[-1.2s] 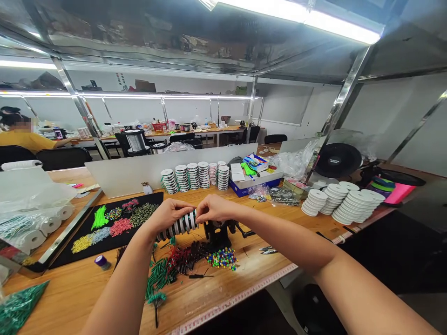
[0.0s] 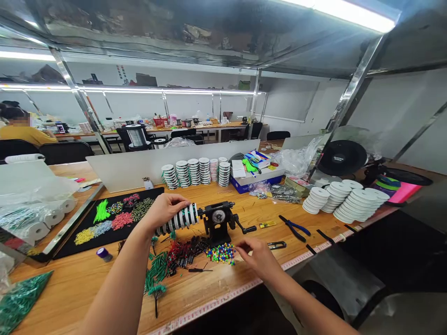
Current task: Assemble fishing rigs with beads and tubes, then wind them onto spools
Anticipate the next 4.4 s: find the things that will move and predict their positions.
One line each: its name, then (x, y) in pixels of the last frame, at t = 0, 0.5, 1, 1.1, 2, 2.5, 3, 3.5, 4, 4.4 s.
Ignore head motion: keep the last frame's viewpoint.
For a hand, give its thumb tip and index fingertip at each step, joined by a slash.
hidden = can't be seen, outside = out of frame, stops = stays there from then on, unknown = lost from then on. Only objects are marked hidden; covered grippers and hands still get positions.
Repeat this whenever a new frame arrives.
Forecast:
left hand: (192, 202)/(191, 206) (191, 205)/(191, 208) (191, 206)/(192, 208) (191, 205)/(192, 209) (192, 202)/(191, 209) (191, 203)/(191, 208) (191, 202)/(191, 207) (180, 218)/(187, 216) (182, 222)/(187, 220) (183, 222)/(188, 217)
right hand: (237, 246)/(234, 250) (190, 212)/(193, 214) (186, 215)/(191, 216) (187, 214)/(191, 216) (189, 219)/(192, 220) (190, 219)/(192, 214) (193, 257)/(194, 257) (195, 250)/(194, 252) (194, 228)/(190, 230) (193, 226)/(197, 230)

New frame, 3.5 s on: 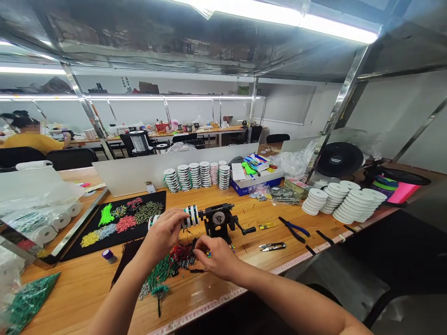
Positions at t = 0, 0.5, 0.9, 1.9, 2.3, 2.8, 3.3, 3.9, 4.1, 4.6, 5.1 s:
right hand: (197, 250)/(196, 252) (195, 228)/(192, 231) (195, 227)/(198, 230) (242, 261)/(240, 263) (241, 262)/(237, 264) (210, 228)/(207, 231) (193, 212)/(190, 212) (184, 211)/(189, 212) (182, 210)/(189, 212) stops

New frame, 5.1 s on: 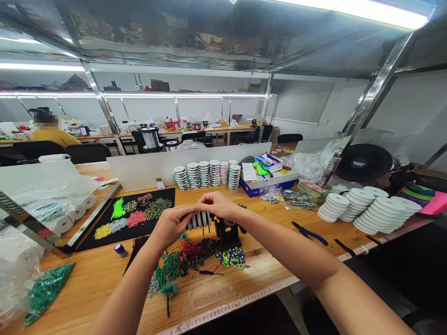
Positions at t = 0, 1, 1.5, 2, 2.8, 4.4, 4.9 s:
row of white spools wound with green line: (193, 220) (193, 220) (194, 234) (197, 231) (189, 228) hidden (203, 237)
left hand: (194, 214)/(202, 210) (194, 215)/(202, 211) (195, 227)/(202, 221) (196, 227)/(201, 222) (192, 221)/(198, 218) (204, 232)/(205, 221) (196, 233)/(199, 225)
right hand: (191, 208)/(199, 210) (190, 210)/(199, 212) (188, 221)/(197, 227) (191, 220)/(200, 223) (189, 216)/(197, 219) unknown

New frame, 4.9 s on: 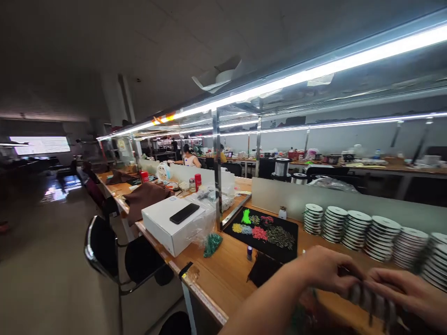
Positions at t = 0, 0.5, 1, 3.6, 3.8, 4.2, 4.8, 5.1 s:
row of white spools wound with green line: (367, 296) (343, 266) (342, 263) hidden (330, 269) (338, 278) stops
left hand: (354, 281)/(361, 276) (358, 251)/(357, 254) (362, 251)/(354, 253) (309, 233)/(312, 233) (294, 247)/(290, 252) (306, 255)/(302, 262) (307, 258)/(302, 262) (309, 258)/(303, 256)

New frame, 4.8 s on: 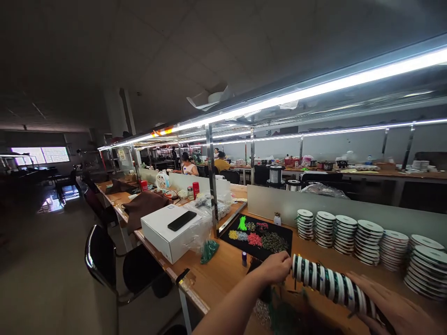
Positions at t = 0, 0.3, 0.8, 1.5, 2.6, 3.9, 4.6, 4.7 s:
row of white spools wound with green line: (330, 283) (330, 283) (329, 284) (330, 285) (330, 284) (328, 273) (326, 265) (325, 265)
right hand: (358, 304)/(343, 279) (358, 304)/(343, 278) (360, 305)/(344, 276) (365, 308)/(348, 279) (362, 307)/(346, 279) (359, 298)/(345, 263) (365, 297)/(354, 264) (366, 293)/(353, 264)

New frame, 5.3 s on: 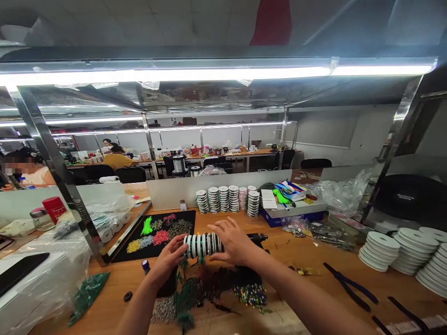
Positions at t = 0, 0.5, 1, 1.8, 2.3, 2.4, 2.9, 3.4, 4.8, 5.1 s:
left hand: (188, 242)/(189, 236) (189, 241)/(189, 236) (191, 241)/(190, 234) (188, 239)/(189, 234) (189, 239)/(189, 234) (189, 240)/(189, 233) (189, 240)/(189, 233) (180, 242)/(180, 237) (183, 249)/(182, 249) (181, 253)/(182, 254)
right hand: (209, 255)/(207, 226) (208, 253)/(202, 228) (212, 230)/(210, 213) (222, 249)/(219, 224) (226, 253)/(221, 228) (226, 257)/(219, 226) (224, 252)/(220, 224) (226, 247)/(225, 232) (228, 250)/(225, 239) (229, 254)/(225, 243)

